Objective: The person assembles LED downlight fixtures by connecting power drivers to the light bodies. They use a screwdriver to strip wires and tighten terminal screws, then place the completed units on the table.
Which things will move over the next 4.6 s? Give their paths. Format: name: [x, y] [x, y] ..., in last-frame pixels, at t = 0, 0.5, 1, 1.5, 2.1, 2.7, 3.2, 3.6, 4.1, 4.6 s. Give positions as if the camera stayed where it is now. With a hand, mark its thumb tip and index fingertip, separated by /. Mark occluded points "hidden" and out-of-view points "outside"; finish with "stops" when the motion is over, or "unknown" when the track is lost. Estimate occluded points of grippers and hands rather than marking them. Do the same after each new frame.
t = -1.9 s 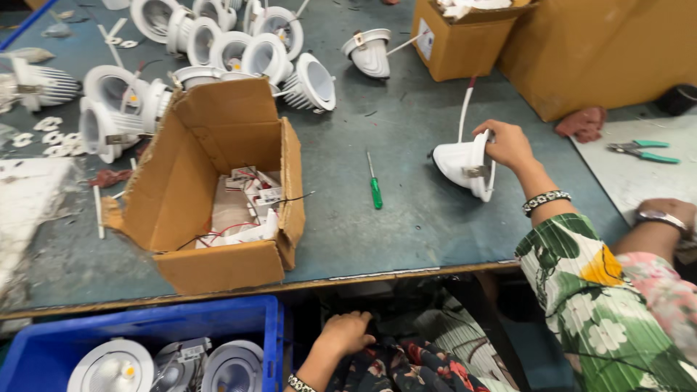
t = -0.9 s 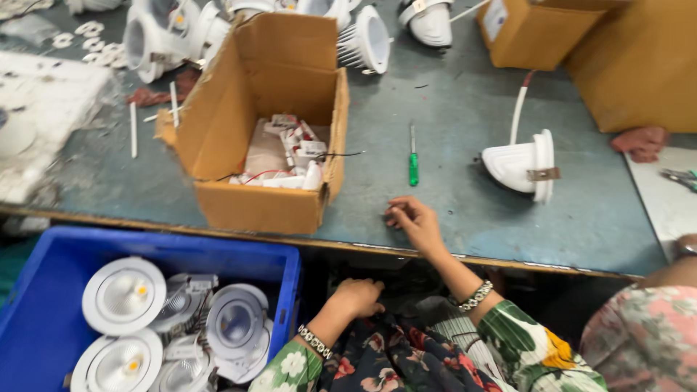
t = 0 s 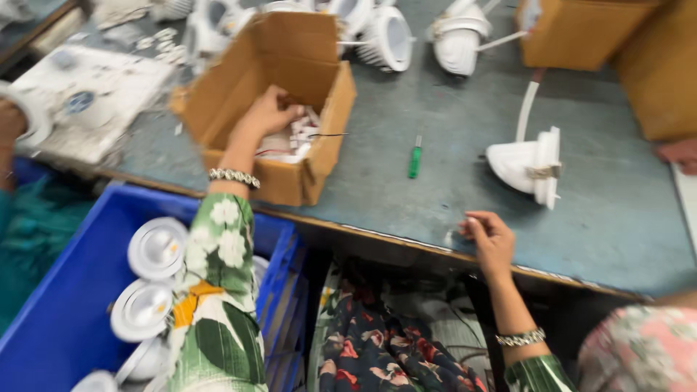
white LED driver with red and black wires: hidden hidden hidden [340, 89] [440, 209] [449, 205] [480, 199] [453, 195] [428, 202] [428, 202]
white LED driver with red and black wires: hidden hidden hidden [329, 57] [428, 189] [432, 181] [402, 182] [387, 198] [381, 197] [366, 186]
left hand: [300, 114]/[287, 94] [309, 129]/[294, 105] [306, 133]/[303, 120] [316, 82]/[313, 61] [405, 180]/[399, 167] [418, 221]/[413, 185] [387, 206]/[375, 186] [375, 218]/[372, 196] [376, 218]/[370, 196] [364, 207]/[360, 185]
right hand: [471, 220]/[467, 215] [456, 228]/[456, 224] [452, 229]/[452, 226] [452, 228]/[451, 227] [455, 226]/[452, 224] [446, 226]/[455, 203] [508, 197]/[476, 198] [475, 201]/[450, 206] [440, 218]/[439, 211] [421, 236]/[427, 218]

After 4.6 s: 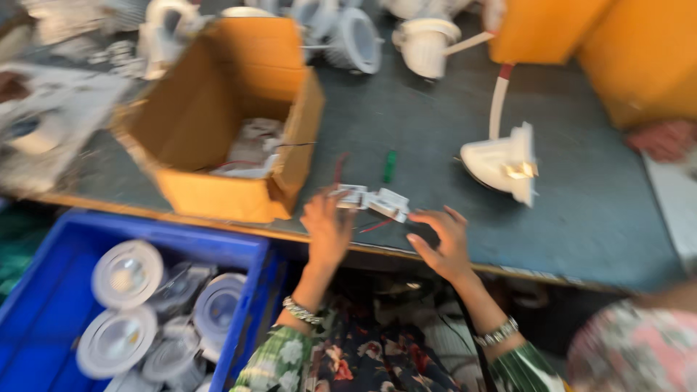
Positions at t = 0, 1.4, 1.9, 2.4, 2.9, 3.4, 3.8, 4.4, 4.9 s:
white LED downlight with cable: [501, 164] [501, 164] [501, 164] [511, 165] [447, 160] [453, 162] stops
green-handled screwdriver: [390, 161] [401, 139] [335, 226] [338, 269] [380, 199] [393, 201] [389, 206] [398, 205] [400, 205]
left hand: [352, 212]/[346, 190] [400, 146]/[400, 134] [335, 236]/[335, 225] [357, 268]/[351, 279] [401, 200]/[396, 196] [413, 201]/[408, 200] [405, 202]/[406, 202] [412, 207]/[404, 197] [409, 207]/[402, 200]
right hand: [411, 238]/[416, 219] [426, 227]/[426, 225] [465, 93]/[493, 73] [442, 163]/[436, 157] [425, 202]/[421, 193] [420, 205]/[420, 199] stops

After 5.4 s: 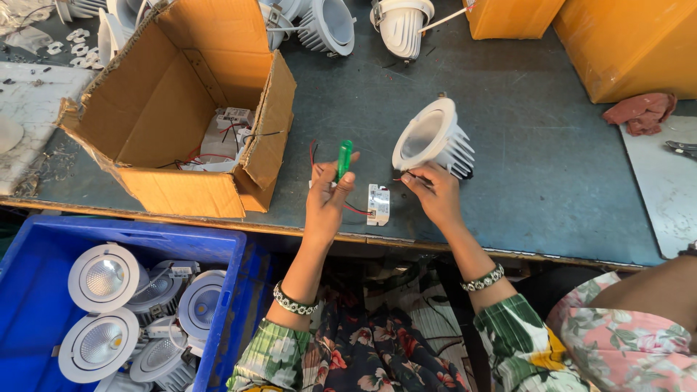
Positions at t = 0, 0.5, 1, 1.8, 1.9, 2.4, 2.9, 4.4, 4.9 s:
white LED downlight with cable: [433, 142] [444, 128] [423, 126] stops
green-handled screwdriver: [343, 167] [331, 168] [332, 159] [351, 155] [352, 154] [364, 157] stops
left hand: [354, 174]/[354, 156] [339, 169]/[335, 158] [343, 158]/[337, 149] [361, 155]/[354, 147] [361, 154]/[354, 147] [379, 159]/[364, 155] [383, 158]/[367, 153] stops
right hand: [404, 179]/[408, 173] [402, 168]/[399, 165] [402, 179]/[400, 182] stops

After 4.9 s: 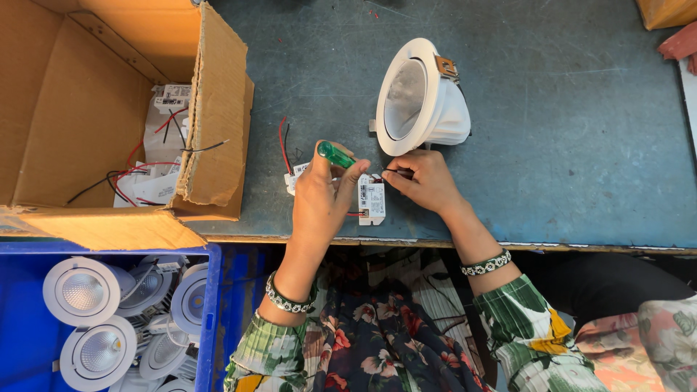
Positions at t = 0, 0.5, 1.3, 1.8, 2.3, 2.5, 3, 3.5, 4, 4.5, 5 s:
white LED downlight with cable: [423, 99] [423, 98] [424, 102] [422, 103] [412, 105] [404, 109] [426, 90] [421, 91] [425, 97] [427, 92] [431, 89]
green-handled screwdriver: [344, 160] [346, 163] [336, 167] [327, 168] [370, 173] [352, 171] [346, 162] [355, 163] [359, 162] [351, 159] [351, 165]
left hand: [367, 162]/[346, 156] [369, 166]/[348, 158] [354, 168]/[340, 162] [346, 166]/[336, 166] [364, 180]/[366, 166] [362, 174]/[353, 167] stops
right hand: [385, 176]/[392, 174] [386, 178]/[391, 175] [393, 180]/[387, 176] [392, 179]/[387, 176] [379, 176]/[376, 173] [373, 181]/[373, 166] [367, 179]/[370, 172] [375, 176]/[375, 172] [374, 174]/[377, 169] [374, 171]/[378, 170] [382, 169]/[383, 166]

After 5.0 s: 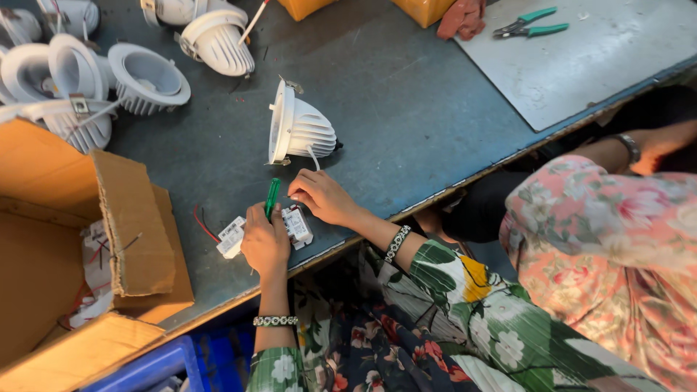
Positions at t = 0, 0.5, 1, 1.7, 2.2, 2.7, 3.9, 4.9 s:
white LED downlight with cable: [301, 125] [290, 125] [284, 135] [295, 146] [303, 161] [308, 157] [302, 161] [305, 162]
green-handled screwdriver: [270, 205] [271, 202] [279, 204] [287, 207] [279, 212] [294, 217] [248, 190] [241, 200]
white LED driver with red and black wires: [296, 226] [296, 226] [296, 226] [296, 226] [300, 246] [304, 249] [294, 246] [298, 250]
left hand: [277, 205]/[270, 208] [275, 205]/[266, 205] [281, 215]/[272, 216] [290, 219]/[278, 217] [283, 222]/[275, 220] [294, 227]/[284, 224] [258, 199]/[241, 185] [300, 235]/[293, 229]
right hand: [295, 197]/[294, 194] [293, 196]/[289, 193] [299, 199]/[295, 196] [308, 201]/[307, 196] [314, 221]/[311, 218] [323, 220]/[320, 217] [310, 226]/[305, 222] [311, 228]/[309, 223]

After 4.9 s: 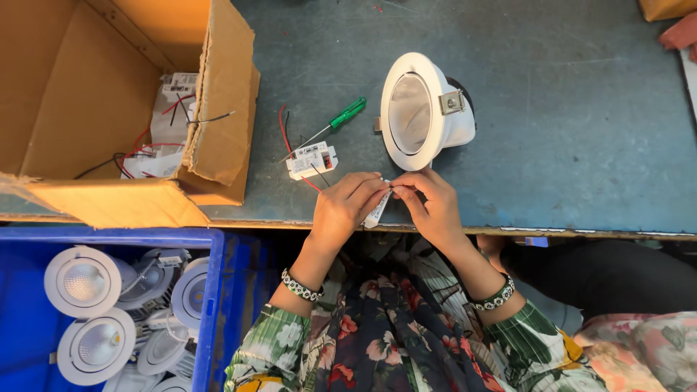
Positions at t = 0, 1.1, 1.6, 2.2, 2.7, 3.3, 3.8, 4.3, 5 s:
left hand: [385, 191]/[381, 182] [383, 220]/[366, 192] [383, 219]/[368, 192] [385, 220]/[367, 193] [388, 220]/[369, 199] [387, 222]/[366, 193] [387, 222]/[366, 192] [389, 222]/[367, 194] [386, 222]/[372, 191]
right hand: [396, 188]/[397, 182] [396, 200]/[396, 195] [395, 200]/[395, 193] [394, 204]/[394, 196] [393, 202]/[392, 195] [394, 201]/[389, 197] [394, 202]/[389, 196] [398, 201]/[392, 195] [398, 201]/[393, 191]

